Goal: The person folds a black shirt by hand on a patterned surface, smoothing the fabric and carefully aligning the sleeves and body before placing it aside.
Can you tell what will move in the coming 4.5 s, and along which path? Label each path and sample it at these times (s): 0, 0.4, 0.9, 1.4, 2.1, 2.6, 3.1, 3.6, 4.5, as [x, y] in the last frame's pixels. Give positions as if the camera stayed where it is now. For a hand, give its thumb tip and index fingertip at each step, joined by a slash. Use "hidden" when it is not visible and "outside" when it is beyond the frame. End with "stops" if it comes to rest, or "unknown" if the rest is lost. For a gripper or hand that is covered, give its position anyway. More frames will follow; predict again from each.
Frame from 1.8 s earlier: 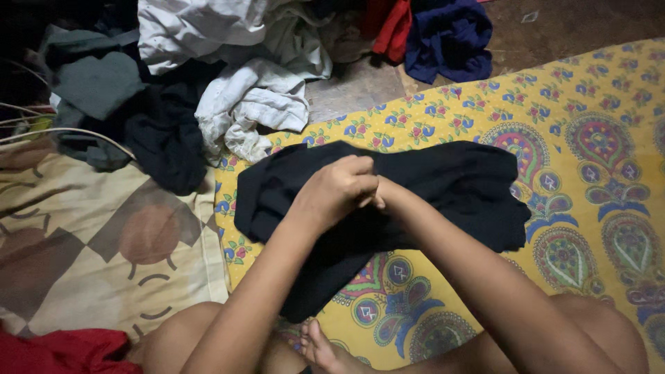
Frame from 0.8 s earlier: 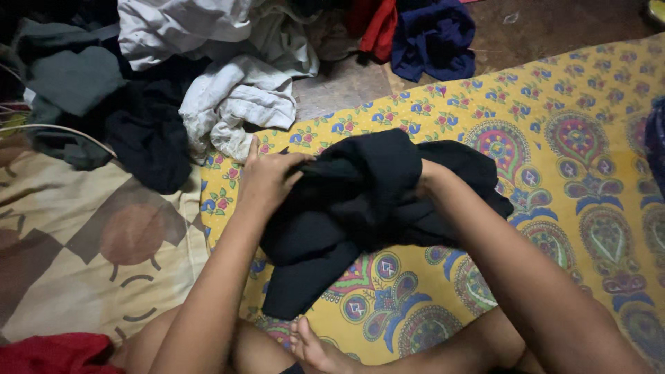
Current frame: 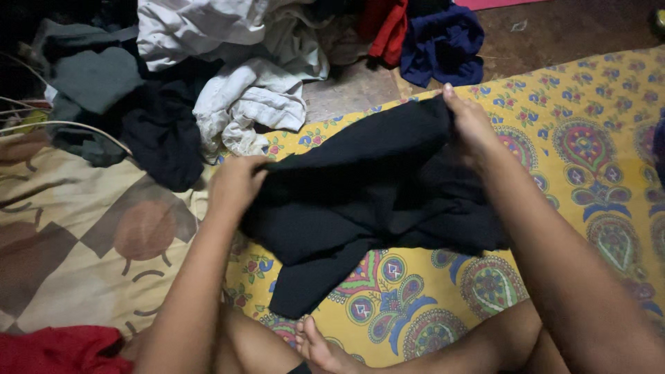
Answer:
black shirt: [369, 197] [352, 188] [366, 189] [384, 146] [374, 150] [370, 168] [368, 159] [361, 156] [361, 172]
left hand: [268, 173]/[273, 159] [257, 183]/[250, 157] [285, 138]/[269, 100] [327, 76]/[310, 57] [339, 270]/[340, 258] [360, 314]/[349, 281] [311, 244]/[312, 218] [294, 196]/[268, 194] [258, 269]/[252, 247]
right hand: [444, 87]/[430, 104] [362, 30]/[351, 16] [449, 146]/[467, 127] [483, 67]/[504, 36] [489, 189]/[517, 190] [516, 213]/[538, 197] [514, 203]/[527, 196] [505, 174]/[522, 177] [483, 212]/[512, 205]

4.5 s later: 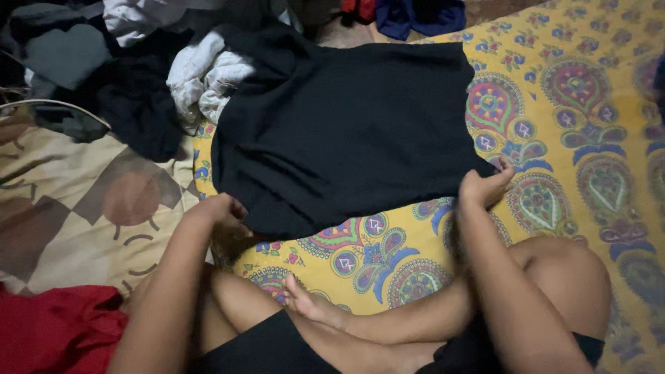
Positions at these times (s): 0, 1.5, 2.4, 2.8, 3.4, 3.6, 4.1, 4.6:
black shirt: [343, 135] [326, 132] [324, 129] [323, 127] [323, 130] [323, 130] [322, 132] [321, 126]
left hand: [246, 236]/[240, 217] [259, 192]/[253, 201] [268, 165]/[265, 155] [262, 157]/[263, 157] [270, 200]/[255, 174] [255, 182]/[247, 176] [252, 223]/[249, 197] [235, 195]/[242, 186]
right hand: [472, 170]/[502, 160] [314, 139]/[320, 125] [306, 163]/[305, 152] [328, 137]/[332, 128] [324, 121]/[326, 114] [337, 123]/[334, 112] [340, 153]/[345, 142] [385, 180]/[359, 154]

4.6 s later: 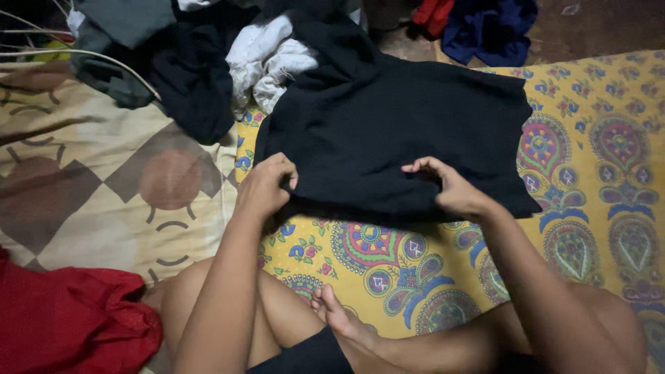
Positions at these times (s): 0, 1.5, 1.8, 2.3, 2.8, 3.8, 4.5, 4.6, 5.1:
black shirt: [384, 137] [382, 139] [384, 139] [387, 131] [395, 133] [404, 135] [387, 153] [386, 156] [380, 163]
left hand: [281, 189]/[290, 182] [304, 184]/[291, 178] [304, 210]/[292, 176] [258, 167]/[266, 151] [288, 203]/[275, 159] [305, 198]/[295, 151] [266, 231]/[267, 206] [278, 215]/[268, 194] [291, 230]/[281, 197]
right hand: [435, 202]/[414, 171] [432, 157]/[435, 148] [420, 156]/[421, 140] [429, 150]/[430, 135] [491, 173]/[500, 163] [534, 186]/[550, 189] [515, 188]/[539, 182] [503, 173]/[526, 162] [374, 165]/[402, 128]

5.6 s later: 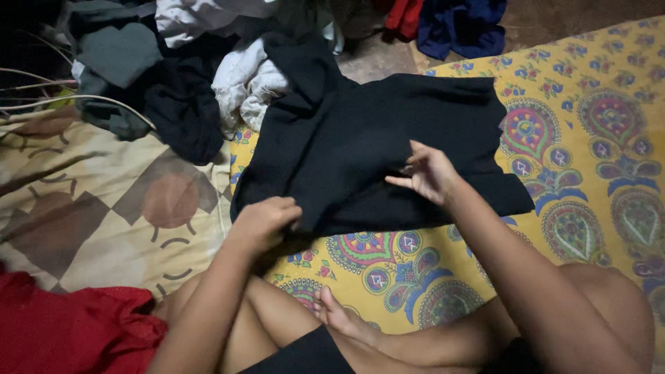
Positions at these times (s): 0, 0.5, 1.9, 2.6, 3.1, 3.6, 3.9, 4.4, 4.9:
black shirt: [369, 156] [369, 162] [384, 164] [386, 168] [378, 177] [375, 185] [381, 194] [381, 185] [384, 171]
left hand: [282, 225]/[291, 219] [305, 237]/[299, 221] [324, 60]/[321, 62] [328, 98]/[330, 71] [322, 138]/[330, 124] [339, 174]/[331, 160] [302, 135]/[290, 104] [290, 120]/[285, 102] [268, 129]/[281, 104]
right hand: [409, 151]/[404, 138] [440, 151]/[441, 155] [505, 81]/[511, 71] [519, 68]/[520, 76] [514, 115]/[515, 116] [520, 139]/[531, 135] [505, 125]/[526, 128] [521, 123]/[538, 121] [311, 205]/[308, 171]

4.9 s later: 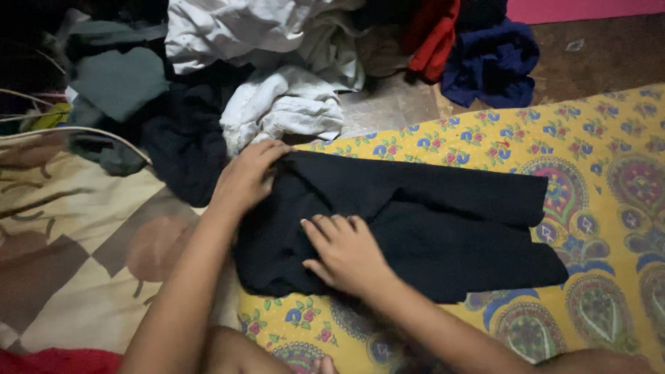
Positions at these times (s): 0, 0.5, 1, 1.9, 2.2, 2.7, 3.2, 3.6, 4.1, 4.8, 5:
black shirt: [393, 229] [394, 224] [394, 227] [391, 224] [395, 228] [393, 226] [395, 226] [386, 222] [386, 222] [393, 221] [408, 223]
left hand: [271, 172]/[287, 148] [275, 182]/[263, 149] [264, 165]/[274, 145] [296, 167]/[297, 161] [301, 172]/[302, 150] [328, 195]/[338, 165] [358, 202]/[349, 151] [502, 245]/[503, 218] [533, 277]/[540, 263] [455, 304]/[473, 284] [390, 276]/[417, 233]
right hand: [312, 261]/[312, 223] [342, 227]/[338, 213] [338, 269]/[351, 249] [412, 195]/[415, 183] [422, 195]/[429, 164] [362, 233]/[377, 188] [466, 204]/[488, 175] [533, 199]/[547, 191] [535, 191]/[540, 188] [526, 196]/[538, 195] [525, 195]/[529, 195]

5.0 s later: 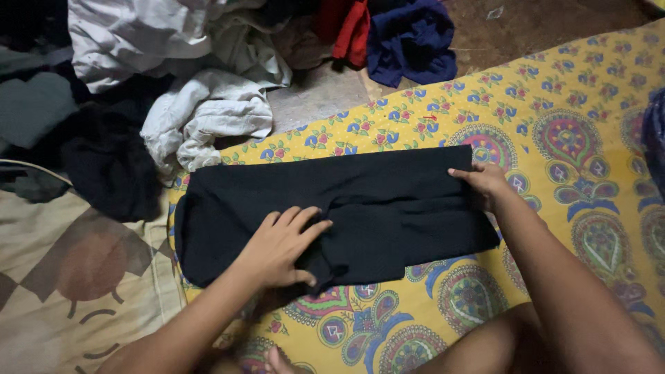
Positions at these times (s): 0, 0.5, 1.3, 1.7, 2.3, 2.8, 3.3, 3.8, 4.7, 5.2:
black shirt: [335, 216] [332, 217] [333, 215] [327, 216] [299, 220] [280, 227] [278, 227] [284, 221] [348, 219] [312, 231]
left hand: [308, 272]/[327, 227] [315, 218]/[328, 202] [349, 201]/[338, 172] [350, 203]/[339, 172] [315, 182]/[306, 167] [318, 261]/[308, 243] [325, 248]/[318, 236] [319, 263]/[300, 213] [384, 236]/[371, 199] [238, 214]/[267, 217]
right hand: [450, 172]/[458, 171] [449, 174]/[451, 173] [448, 170]/[454, 171] [407, 164]/[407, 163] [334, 184]/[340, 187] [318, 206]/[328, 187] [321, 197]/[324, 191] [331, 203]/[322, 189] [415, 190]/[414, 191] [283, 220]/[312, 179]

